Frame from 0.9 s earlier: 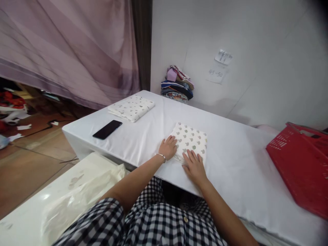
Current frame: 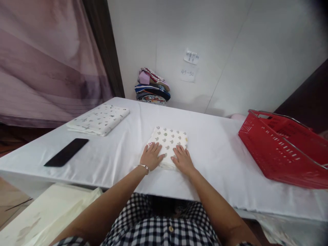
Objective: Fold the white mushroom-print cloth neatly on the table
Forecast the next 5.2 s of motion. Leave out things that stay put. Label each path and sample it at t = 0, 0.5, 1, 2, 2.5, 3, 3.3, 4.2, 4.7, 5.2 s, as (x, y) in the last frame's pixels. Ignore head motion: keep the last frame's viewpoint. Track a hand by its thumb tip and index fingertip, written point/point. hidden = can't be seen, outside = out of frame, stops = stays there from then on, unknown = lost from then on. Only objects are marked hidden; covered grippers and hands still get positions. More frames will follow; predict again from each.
white mushroom-print cloth: (168, 144) (168, 145) (167, 146) (169, 145) (169, 146) (168, 148) (174, 149) (180, 152) (181, 154) (181, 159)
left hand: (163, 155)/(162, 147) (168, 149)/(166, 141) unknown
right hand: (172, 156)/(173, 148) (173, 157)/(173, 149) (171, 138)/(175, 133) (184, 154)/(186, 147) (187, 153)/(189, 147) (183, 156)/(188, 148) (192, 152)/(196, 144) (179, 172)/(176, 160) (189, 173)/(190, 164) (189, 184)/(182, 175)

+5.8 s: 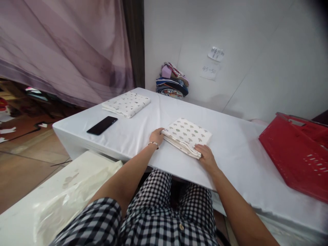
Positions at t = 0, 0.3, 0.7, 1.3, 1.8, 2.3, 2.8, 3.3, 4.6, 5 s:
left hand: (161, 134)/(164, 129) (161, 135)/(163, 131) (167, 141)/(166, 139) (175, 147)/(179, 144) (178, 145)/(178, 146) (180, 145)/(179, 146) (180, 143)/(179, 146) (179, 143)/(179, 146) (178, 144)/(181, 144) (183, 150)/(184, 150)
right hand: (200, 154)/(193, 148) (200, 158)/(193, 150) (192, 155)/(189, 146) (189, 148)/(186, 146) (190, 148)/(186, 145) (190, 149)/(185, 144) (187, 152)/(185, 146) (189, 150)/(188, 149) stops

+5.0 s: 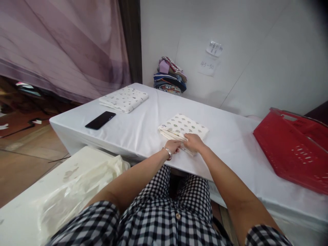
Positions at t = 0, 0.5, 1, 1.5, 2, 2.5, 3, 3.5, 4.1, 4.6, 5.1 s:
left hand: (181, 143)/(181, 143) (182, 138)/(180, 140) (183, 138)/(178, 141) (182, 139)/(178, 142) (183, 140)/(177, 143) (181, 141)/(176, 145) (167, 134)/(165, 137) stops
right hand: (186, 142)/(185, 141) (182, 143)/(183, 141) (189, 129)/(191, 126) (191, 125)/(194, 123) (194, 124)/(197, 129) (192, 128)/(195, 124) (173, 129)/(172, 127) (170, 137)/(166, 129) (172, 131)/(167, 131) (172, 132)/(167, 130) (173, 126)/(171, 124)

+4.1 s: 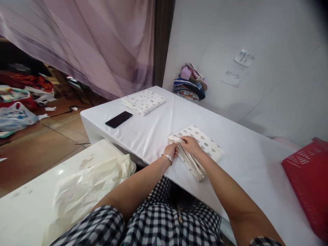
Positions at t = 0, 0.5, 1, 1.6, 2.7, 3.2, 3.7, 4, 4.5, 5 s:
right hand: (183, 143)/(178, 141) (183, 143)/(178, 141) (186, 138)/(184, 134) (186, 138)/(188, 133) (184, 141)/(185, 135) (185, 141)/(186, 136) (185, 143)/(185, 138) (184, 150)/(183, 143) (182, 157)/(181, 148) (194, 174)/(194, 162)

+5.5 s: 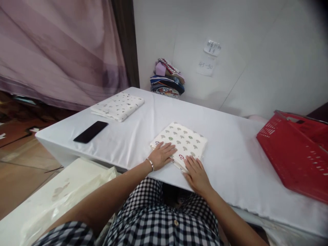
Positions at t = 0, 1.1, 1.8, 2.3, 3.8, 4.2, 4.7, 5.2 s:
left hand: (172, 159)/(177, 151) (181, 157)/(183, 149) (181, 152)/(183, 146) (176, 144)/(175, 136) (177, 135)/(174, 128) unknown
right hand: (186, 173)/(184, 160) (180, 166)/(181, 152) (185, 150)/(186, 140) (183, 135)/(188, 129) (197, 148)/(201, 142) (202, 150)/(204, 145) (198, 153)/(203, 147) (191, 157)/(188, 153)

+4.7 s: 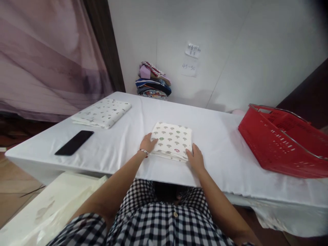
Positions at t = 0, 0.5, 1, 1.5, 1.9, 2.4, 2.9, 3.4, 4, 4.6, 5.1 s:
left hand: (156, 139)/(151, 134) (162, 152)/(164, 149) (163, 150)/(165, 150) (164, 152)/(166, 151) (164, 152)/(166, 152) (167, 153)/(169, 152) (173, 159)/(177, 151) (178, 159)/(179, 150) (191, 163)/(194, 151) stops
right hand: (188, 151)/(192, 144) (181, 155)/(179, 151) (183, 156)/(179, 155) (188, 158)/(183, 154) (189, 157)/(184, 155) (191, 159)/(184, 156) (176, 160)/(173, 150) (187, 160)/(185, 152) (189, 134)/(190, 137) stops

